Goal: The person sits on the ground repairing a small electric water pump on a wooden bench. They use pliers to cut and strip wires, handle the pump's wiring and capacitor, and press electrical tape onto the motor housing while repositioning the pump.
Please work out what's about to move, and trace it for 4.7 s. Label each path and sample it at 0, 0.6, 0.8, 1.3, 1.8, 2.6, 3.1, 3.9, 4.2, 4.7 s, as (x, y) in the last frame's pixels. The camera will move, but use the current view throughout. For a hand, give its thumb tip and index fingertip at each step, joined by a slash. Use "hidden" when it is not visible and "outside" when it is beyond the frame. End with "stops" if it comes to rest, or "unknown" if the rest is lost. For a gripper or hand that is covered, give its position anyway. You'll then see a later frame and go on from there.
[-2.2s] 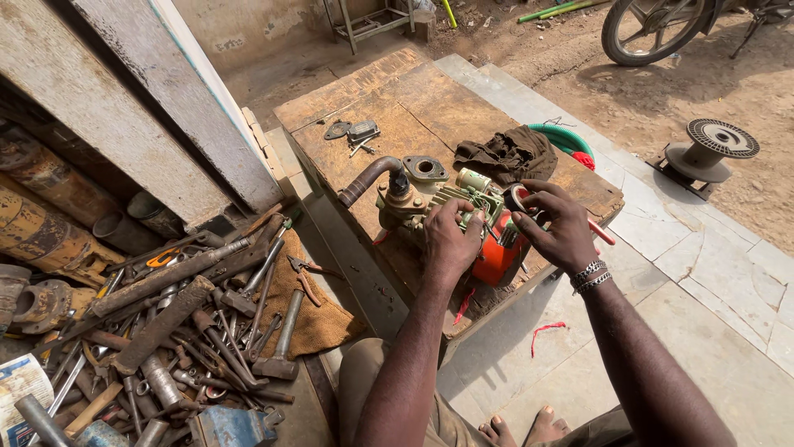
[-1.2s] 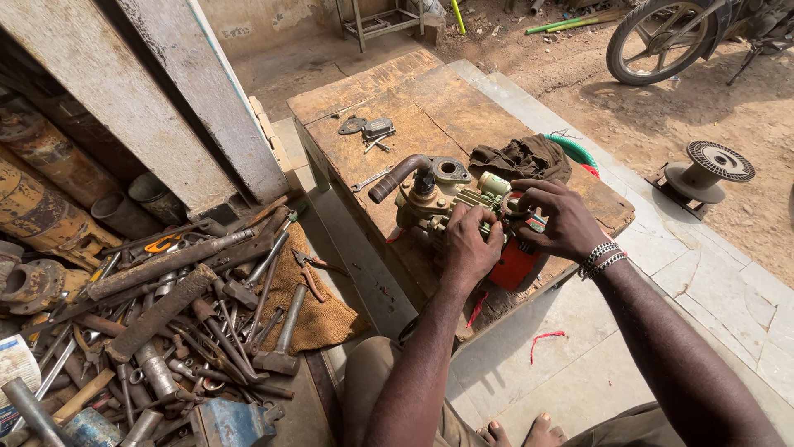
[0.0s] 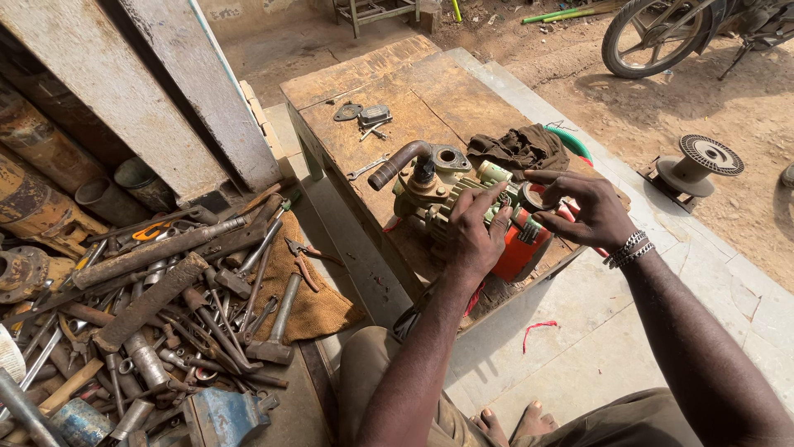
roll of black electrical tape: (535, 197) (529, 206) (528, 185) (505, 187) stops
left hand: (510, 208)/(503, 185) (506, 207)/(502, 208) (483, 200)/(484, 194) (492, 216)/(486, 215) (493, 218)/(487, 216) (495, 217)/(489, 206) (494, 218)/(488, 209) (493, 212)/(485, 206) (495, 214)/(492, 208) (498, 220)/(489, 208)
right hand: (537, 218)/(552, 209) (535, 228)/(547, 217) (535, 208)/(539, 200) (515, 207)/(511, 198) (514, 209)/(500, 199) (509, 211)/(501, 205) stops

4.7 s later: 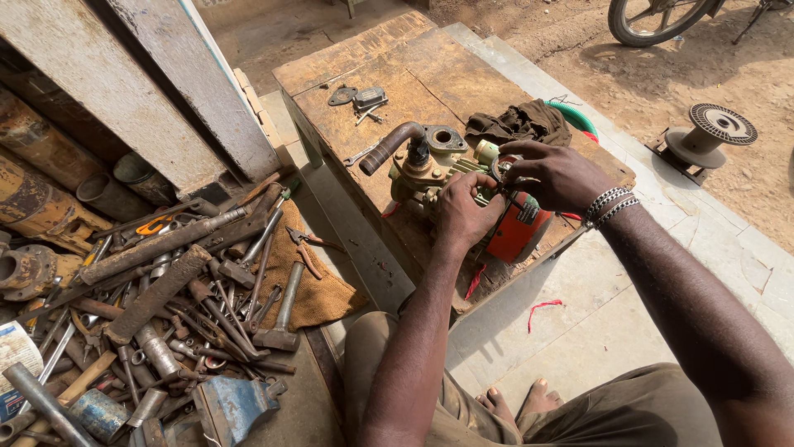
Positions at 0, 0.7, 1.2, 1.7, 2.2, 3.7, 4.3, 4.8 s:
roll of black electrical tape: (502, 169) (503, 170) (502, 169) (502, 168) (505, 168) (545, 192) (555, 194) (556, 194)
left hand: (499, 201)/(489, 190) (490, 193)/(495, 186) (497, 195)/(494, 190) (494, 194)/(494, 190) (499, 195)/(497, 188) (522, 192)/(517, 190) (531, 196)/(527, 188) (532, 201)/(526, 187)
right hand: (511, 191)/(504, 186) (516, 190)/(507, 184) (514, 188)/(502, 181) (516, 194)/(502, 162) (511, 192)/(519, 182) (547, 210)/(559, 155) (564, 215)/(565, 159) (550, 177)/(538, 163)

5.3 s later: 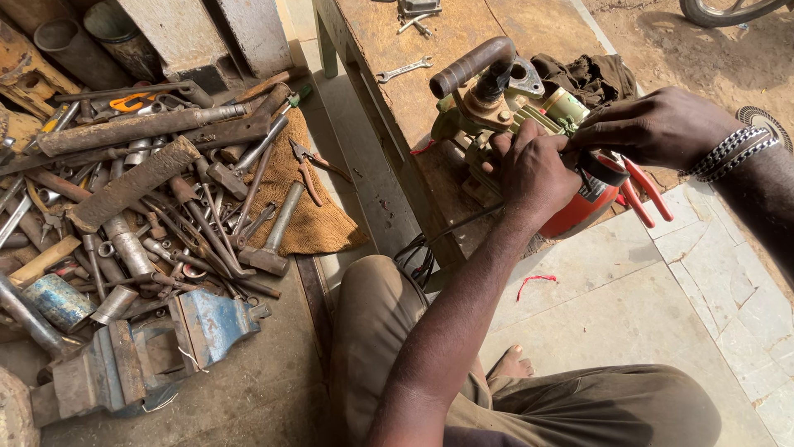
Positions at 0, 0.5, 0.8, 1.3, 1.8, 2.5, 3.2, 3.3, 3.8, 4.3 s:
roll of black electrical tape: (603, 166) (606, 173) (605, 178) (584, 176) (563, 139) (569, 142) (588, 153) (590, 154) (602, 162) (601, 152)
left hand: (578, 169)/(568, 158) (563, 166)/(570, 150) (599, 205)/(565, 168) (598, 194)/(562, 155) (556, 124)/(553, 112) (551, 155)/(565, 121) (552, 168)/(562, 155) (564, 169)/(570, 153) (577, 167)/(578, 152) (579, 161)/(572, 156)
right hand: (612, 150)/(568, 140) (613, 161)/(573, 138) (612, 175)/(580, 147) (604, 173)/(588, 154) (585, 173)/(581, 159) (583, 181)/(583, 162) (581, 160)/(596, 153) (585, 155)/(600, 151) (600, 159)/(603, 148) (596, 168)/(598, 118)

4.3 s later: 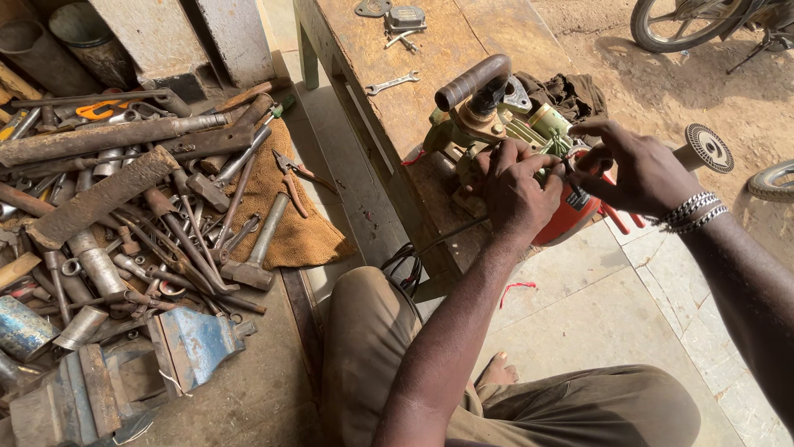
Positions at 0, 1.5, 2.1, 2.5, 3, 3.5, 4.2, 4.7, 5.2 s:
roll of black electrical tape: (581, 164) (527, 136) (553, 152) (570, 164) (572, 163) (573, 157) (566, 137) (565, 144) (568, 146)
left hand: (560, 173)/(553, 168) (519, 171)/(517, 155) (528, 170)/(529, 156) (549, 169)/(546, 161) (545, 170)/(541, 169) (548, 179)/(544, 169) (550, 170)/(552, 166) (550, 163)/(546, 162) (549, 165)/(547, 157)
right hand: (576, 179)/(577, 132) (530, 163)/(531, 155) (533, 164)/(531, 149) (568, 183)/(584, 135) (576, 184)/(596, 142) (576, 188)/(605, 135) (559, 162)/(562, 128) (562, 170)/(583, 124) (559, 166)/(564, 147)

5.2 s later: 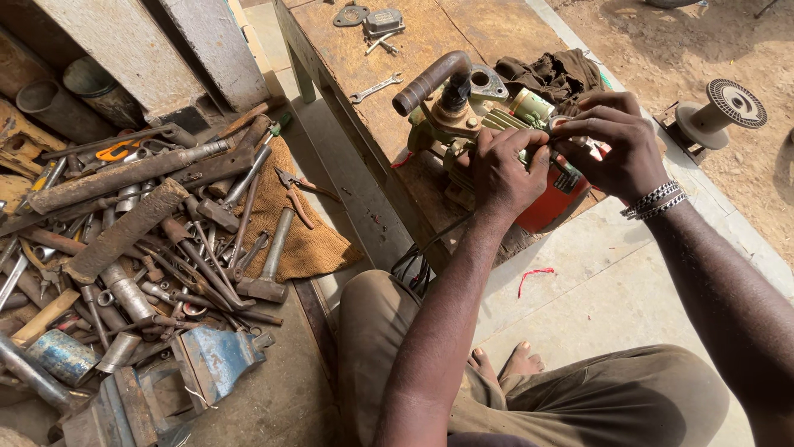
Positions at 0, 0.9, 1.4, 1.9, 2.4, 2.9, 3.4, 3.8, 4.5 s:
roll of black electrical tape: (562, 129) (563, 126) (564, 126) (572, 147) (563, 149) (561, 127) (574, 145) (571, 129) (564, 116)
right hand: (556, 150)/(557, 130) (565, 145)/(570, 140) (565, 141)/(577, 148) (568, 145)/(563, 133) (563, 140)/(563, 137) (560, 149)/(561, 136) (571, 165)/(597, 117) (580, 166)/(623, 92) (563, 142)/(559, 120)

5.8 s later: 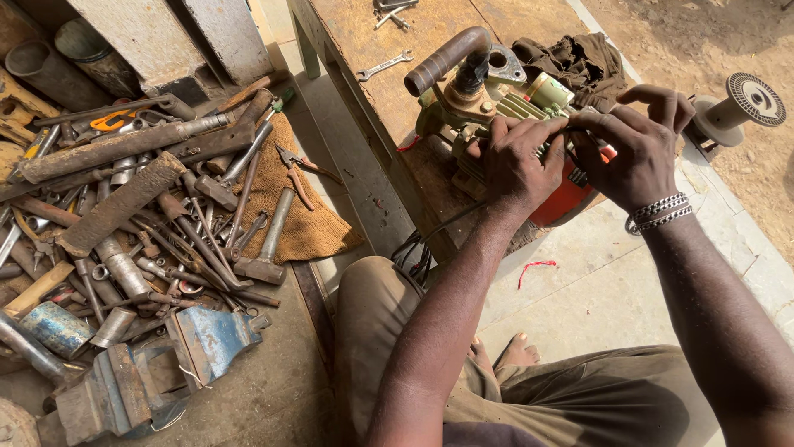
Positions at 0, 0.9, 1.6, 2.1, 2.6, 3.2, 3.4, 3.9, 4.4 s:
roll of black electrical tape: (579, 129) (591, 155) (577, 158) (561, 158) (531, 155) (520, 150) (515, 150) (508, 152) (510, 114)
left hand: (562, 140)/(563, 119) (578, 152)/(560, 136) (556, 170)/(549, 149) (599, 176)/(551, 125) (546, 173)/(522, 133) (531, 171)/(514, 124) (526, 171)/(512, 127) (520, 172)/(510, 132) (513, 125)/(507, 85)
right hand: (571, 132)/(575, 118) (566, 135)/(567, 131) (559, 134)/(561, 140) (541, 130)/(542, 136) (534, 132)/(537, 137) (543, 140)/(527, 133) (532, 140)/(521, 132) (523, 138)/(520, 139) (517, 138)/(525, 128)

